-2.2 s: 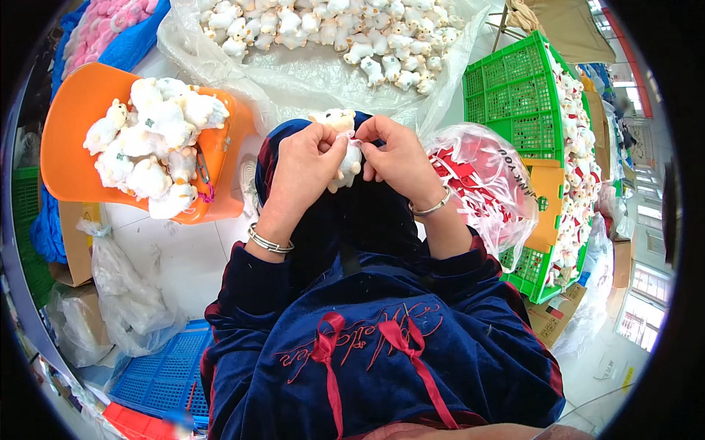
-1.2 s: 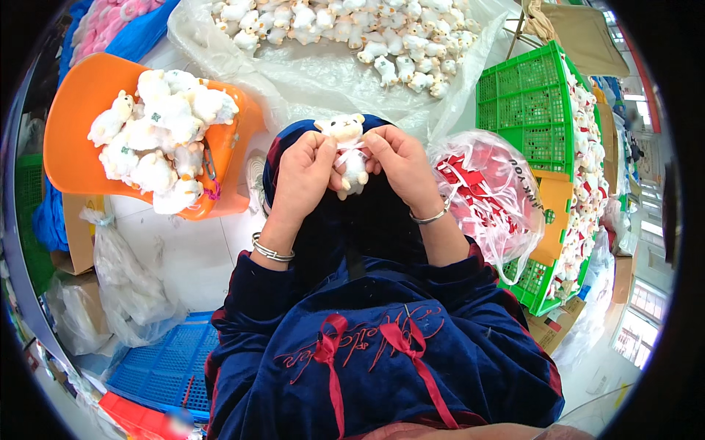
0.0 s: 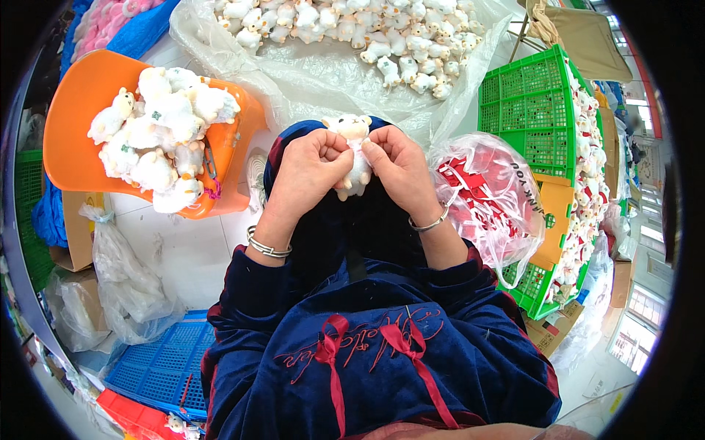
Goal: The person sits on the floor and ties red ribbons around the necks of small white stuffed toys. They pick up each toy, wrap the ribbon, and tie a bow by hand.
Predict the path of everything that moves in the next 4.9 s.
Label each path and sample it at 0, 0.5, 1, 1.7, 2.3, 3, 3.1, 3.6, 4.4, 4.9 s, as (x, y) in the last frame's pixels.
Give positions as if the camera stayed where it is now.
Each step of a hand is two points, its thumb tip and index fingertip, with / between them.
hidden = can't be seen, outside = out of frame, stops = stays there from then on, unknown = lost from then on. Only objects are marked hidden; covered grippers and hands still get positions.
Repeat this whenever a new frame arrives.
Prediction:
white plush toy with red cape and ribbon bow: (352, 155) (352, 155) (353, 155) (349, 158) (348, 158) (343, 153) (346, 151) (376, 147) hidden hidden
bunch of red capes with white ribbons: hidden hidden hidden hidden hidden hidden hidden hidden (457, 180) (493, 178)
left hand: (351, 152)/(346, 152) (347, 149)/(342, 150) (344, 144)/(341, 152) (344, 147)/(336, 159) (340, 147)/(336, 157) (322, 150)/(317, 148) (340, 159)/(326, 147) (355, 193)/(357, 157) (315, 166)/(326, 163) (131, 151)/(129, 144)
right hand: (366, 145)/(365, 148) (365, 146)/(365, 152) (366, 145)/(366, 154) (360, 144)/(362, 154) (361, 144)/(362, 158) (376, 146)/(371, 164) (372, 156)/(370, 161) (356, 178)/(375, 140) (460, 180)/(461, 182) (512, 168)/(507, 171)

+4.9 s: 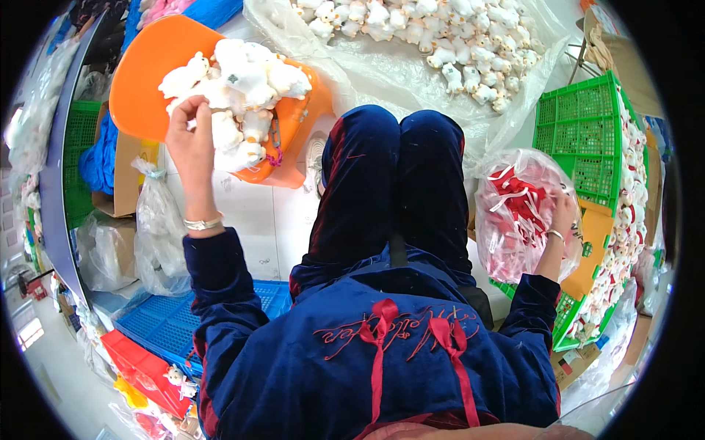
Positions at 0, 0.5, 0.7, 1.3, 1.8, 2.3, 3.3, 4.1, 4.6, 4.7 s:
white plush toy with green mark: (250, 82) (249, 80) (246, 67) (396, 226) (396, 226) (396, 226) (396, 226) (393, 237) (396, 240) (406, 250)
bunch of red capes with white ribbons: (540, 198) (570, 198) (570, 203) (514, 180) (411, 163) (418, 173) (412, 177) (399, 209) stops
left hand: (204, 105)/(202, 99) (234, 88)/(245, 57) (231, 77)/(233, 47) (388, 204)/(417, 149) (384, 155)/(387, 155) (400, 187)/(399, 141) (406, 153)/(416, 150) (369, 140)/(377, 139) (385, 186)/(383, 172) (382, 197)/(384, 192)
right hand: (559, 190)/(553, 193) (611, 175)/(603, 184) (606, 172)/(599, 181) (553, 106)/(543, 124) (466, 132)/(460, 131) (439, 184)/(444, 180) (412, 184)/(415, 179) (404, 235)/(399, 225) (400, 253)/(381, 224) (417, 279)/(384, 219)

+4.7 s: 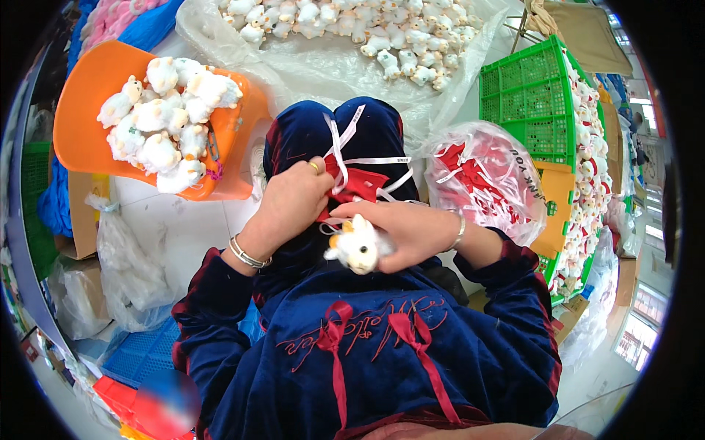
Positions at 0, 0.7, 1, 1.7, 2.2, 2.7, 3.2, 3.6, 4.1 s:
white plush toy with green mark: (359, 242) (380, 95) (340, 136) (352, 173) (351, 169) (352, 177) (350, 159) (334, 110) (336, 110)
red cape with white ribbon ties: (328, 187) (304, 140) (280, 110) (357, 134) (346, 138) (358, 144) (352, 133) (310, 113) (359, 103)
left hand: (327, 193)/(328, 187) (304, 130)/(300, 133) (284, 83)/(278, 76) (339, 149)/(352, 136) (329, 155)/(336, 141) (340, 160)/(347, 143) (349, 180)/(349, 141) (336, 111)/(327, 108) (336, 110)/(315, 120)
right hand: (375, 270)/(329, 214) (383, 99)/(393, 62) (337, 155)/(339, 114) (346, 178)/(347, 153) (355, 183)/(350, 155) (356, 192)/(343, 169) (356, 175)/(350, 124) (349, 130)/(353, 118) (358, 109)/(361, 109)

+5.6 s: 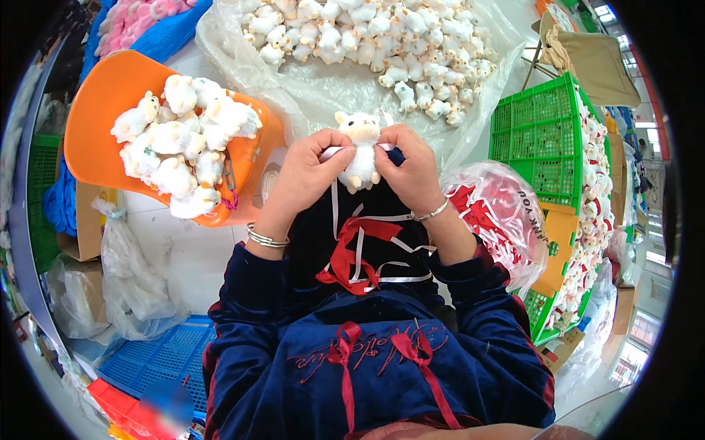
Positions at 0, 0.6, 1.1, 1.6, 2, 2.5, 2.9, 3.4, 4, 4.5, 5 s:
white plush toy with green mark: (359, 151) (365, 158) (370, 198) (377, 204) (376, 204) (377, 201) (376, 199) (377, 200) (375, 197) stops
red cape with white ribbon ties: (377, 147) (369, 158) (369, 179) (368, 185) (370, 185) (373, 179) (373, 172) (372, 174) (370, 179) (359, 176) (371, 178)
left hand: (350, 150)/(348, 151) (369, 160)/(363, 154) (367, 179)/(361, 177) (375, 189)/(376, 175) (369, 189)/(371, 176) (372, 191)/(369, 185) (370, 189)/(368, 177) (367, 187)/(367, 177) (363, 173)/(359, 167) (363, 175)/(361, 170) (362, 186)/(360, 181)
right hand: (377, 150)/(383, 143) (380, 155)/(380, 149) (376, 182)/(382, 178) (378, 189)/(385, 178) (382, 182)/(364, 167) (390, 130)/(378, 138) (426, 98)/(403, 103) (365, 152)/(364, 164) (377, 182)/(377, 185) (362, 169)/(361, 158) (387, 177)/(389, 172)

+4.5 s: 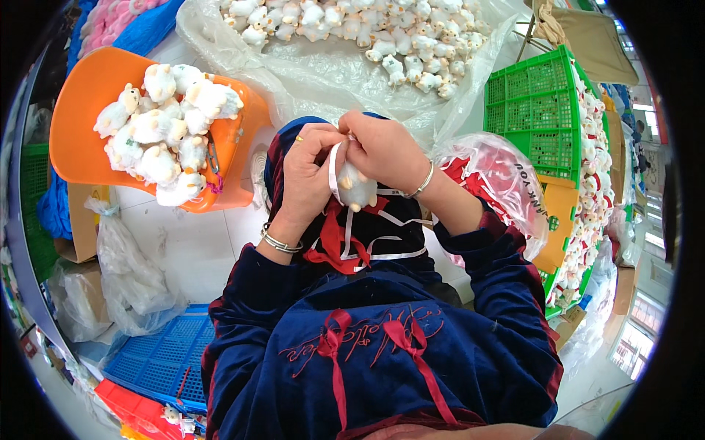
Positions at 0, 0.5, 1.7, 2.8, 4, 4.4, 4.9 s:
white plush toy with green mark: (356, 176) (357, 172) (356, 171) (355, 173) (354, 175) (360, 173) (371, 170)
red cape with white ribbon ties: (344, 148) (357, 150) (357, 149) (350, 156) (358, 153) (361, 151) (374, 147)
left hand: (347, 147)/(345, 142) (347, 159)/(344, 153) (348, 166)/(343, 159) (338, 173)/(335, 169) (349, 156)/(349, 158) (356, 154)/(357, 152) (374, 145)/(377, 140)
right hand: (346, 141)/(345, 130) (373, 148)/(377, 144) (372, 115)/(370, 115) (354, 131)/(357, 135) (356, 150)/(363, 152) (366, 143)/(369, 149) (374, 135)/(376, 138)

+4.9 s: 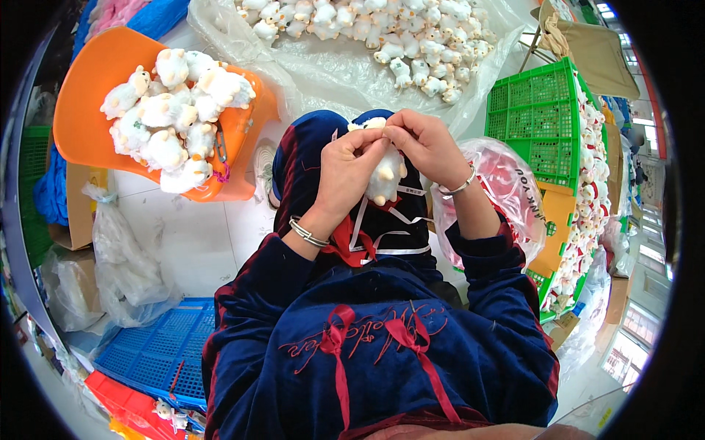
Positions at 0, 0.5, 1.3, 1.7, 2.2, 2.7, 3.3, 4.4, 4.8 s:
left hand: (386, 141)/(389, 136) (381, 144)/(380, 144) (383, 147)/(386, 144) (389, 151)/(387, 149) (389, 150)/(385, 151) (382, 149)/(380, 151) (383, 155)/(380, 155) (382, 154)/(374, 152) (380, 150)/(375, 148)
right hand: (388, 132)/(388, 135) (401, 141)/(402, 155) (399, 134)/(388, 133) (394, 140)/(392, 135) (397, 150)/(394, 142) (396, 157)/(396, 154) (399, 160)/(397, 155) (390, 154)/(391, 144) (390, 146)/(389, 141)

